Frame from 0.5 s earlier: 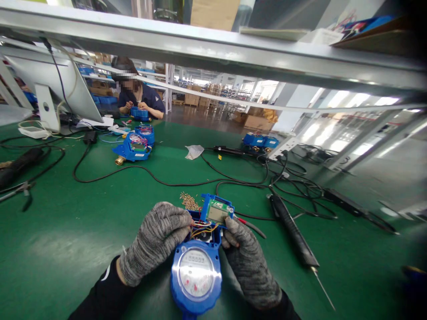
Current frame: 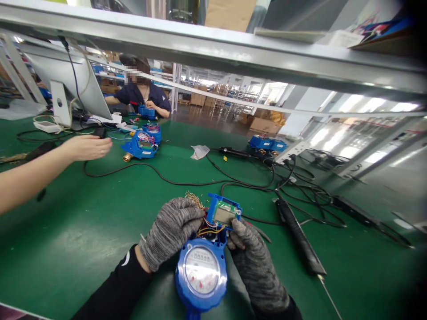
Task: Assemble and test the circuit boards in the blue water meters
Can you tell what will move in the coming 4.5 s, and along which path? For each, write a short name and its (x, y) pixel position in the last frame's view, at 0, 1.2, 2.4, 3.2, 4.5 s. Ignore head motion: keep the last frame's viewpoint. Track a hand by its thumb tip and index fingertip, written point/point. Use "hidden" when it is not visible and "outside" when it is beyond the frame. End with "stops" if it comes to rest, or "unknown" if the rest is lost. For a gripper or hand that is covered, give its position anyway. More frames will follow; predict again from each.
green circuit board with LCD in blue tray: (224, 213) (225, 212) (224, 214) (221, 216) (215, 217)
left hand: (200, 217)/(203, 213) (203, 221)/(204, 217) (209, 238)/(213, 228) (208, 233)/(213, 227) (206, 234)/(209, 221)

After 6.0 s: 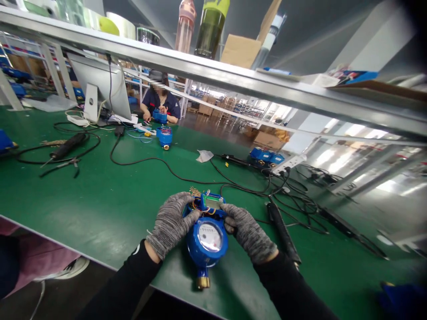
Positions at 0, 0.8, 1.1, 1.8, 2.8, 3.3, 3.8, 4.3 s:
left hand: (197, 211)/(195, 200) (211, 219)/(212, 207) (211, 215)/(213, 210) (211, 214)/(203, 188) (214, 213)/(211, 192) (218, 216)/(214, 192) (213, 213)/(214, 194) (219, 216)/(219, 194)
right hand: (223, 207)/(219, 209) (225, 207)/(224, 212) (224, 203)/(227, 216) (224, 207)/(225, 215) (227, 206)/(223, 213) (230, 207)/(225, 213) (230, 209)/(225, 214) (232, 210)/(223, 210)

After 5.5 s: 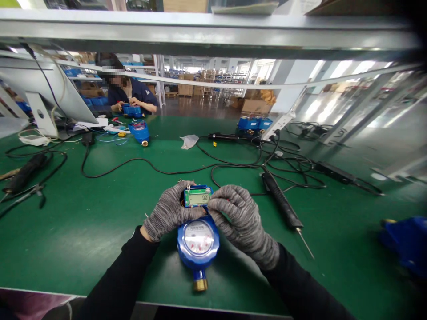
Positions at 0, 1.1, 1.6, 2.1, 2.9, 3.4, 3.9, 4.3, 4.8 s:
left hand: (207, 213)/(198, 188) (206, 214)/(197, 186) (205, 213)/(197, 187) (207, 213)/(198, 185) (179, 215)/(179, 204) (181, 222)/(186, 207) (189, 222)/(191, 210) (197, 219)/(191, 209) (198, 217)/(192, 209)
right hand: (215, 209)/(211, 206) (211, 207)/(205, 206) (211, 206)/(209, 191) (200, 208)/(202, 185) (193, 214)/(196, 192) (193, 213)/(197, 192) (193, 210)/(198, 192) (194, 209)/(198, 192) (194, 207)/(198, 190)

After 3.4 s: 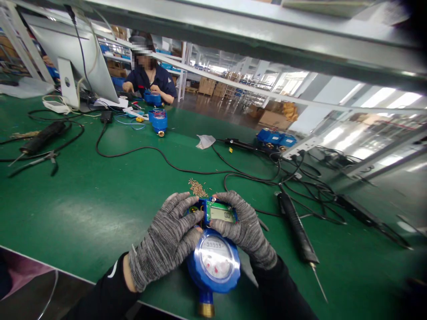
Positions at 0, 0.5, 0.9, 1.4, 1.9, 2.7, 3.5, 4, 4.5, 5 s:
left hand: (196, 229)/(204, 214) (203, 230)/(206, 216) (211, 228)/(205, 215) (214, 227)/(208, 216) (210, 222)/(206, 213) (195, 208)/(196, 198) (199, 212)/(205, 206) (203, 215)/(202, 195) (224, 230)/(216, 202) (224, 228)/(215, 200)
right hand: (209, 221)/(216, 200) (210, 219)/(217, 200) (211, 218)/(217, 199) (212, 215)/(217, 197) (211, 218)/(218, 198) (209, 220)/(216, 202) (209, 221)/(216, 201) (207, 222)/(214, 203) (222, 238)/(226, 194) (251, 226)/(242, 210)

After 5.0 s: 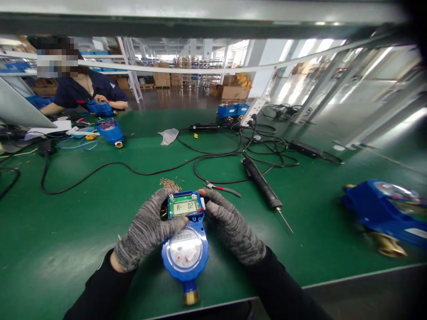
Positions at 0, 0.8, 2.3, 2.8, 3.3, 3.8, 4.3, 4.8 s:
left hand: (187, 217)/(177, 193) (189, 217)/(179, 194) (187, 222)/(176, 191) (158, 225)/(157, 211) (163, 219)/(164, 206) (167, 233)/(169, 212) (168, 233)/(176, 214) (167, 232)/(178, 217)
right hand: (209, 204)/(203, 192) (216, 232)/(208, 211) (186, 213)/(185, 193) (182, 213)/(180, 196) (177, 212)/(177, 198) (181, 213)/(179, 199) (183, 212)/(180, 199) (215, 228)/(211, 211)

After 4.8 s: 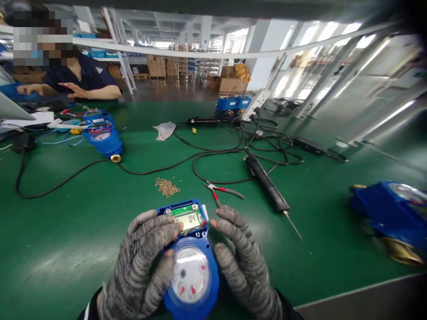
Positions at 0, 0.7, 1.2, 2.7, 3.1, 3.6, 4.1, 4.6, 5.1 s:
blue water meter with round dial: (190, 273) (194, 256) (196, 254) (193, 259) (192, 256) (194, 253) (194, 255) (194, 256) (186, 270)
black electric screwdriver: (266, 183) (266, 183) (266, 183) (266, 183) (266, 183) (266, 183) (266, 183) (261, 172) (296, 130)
left hand: (164, 251)/(177, 234) (165, 248)/(178, 232) (169, 245)/(179, 231) (169, 253)/(176, 230) (168, 253)/(175, 231) (170, 246)/(178, 227) (170, 249)/(177, 231) (179, 263)/(173, 231) (170, 260)/(171, 233)
right hand: (222, 244)/(217, 224) (223, 246)/(215, 227) (221, 242)/(214, 222) (214, 229)/(209, 222) (215, 230)/(209, 222) (214, 230)/(211, 219) (216, 232)/(207, 219) (258, 183)/(266, 175) (311, 129)/(295, 116)

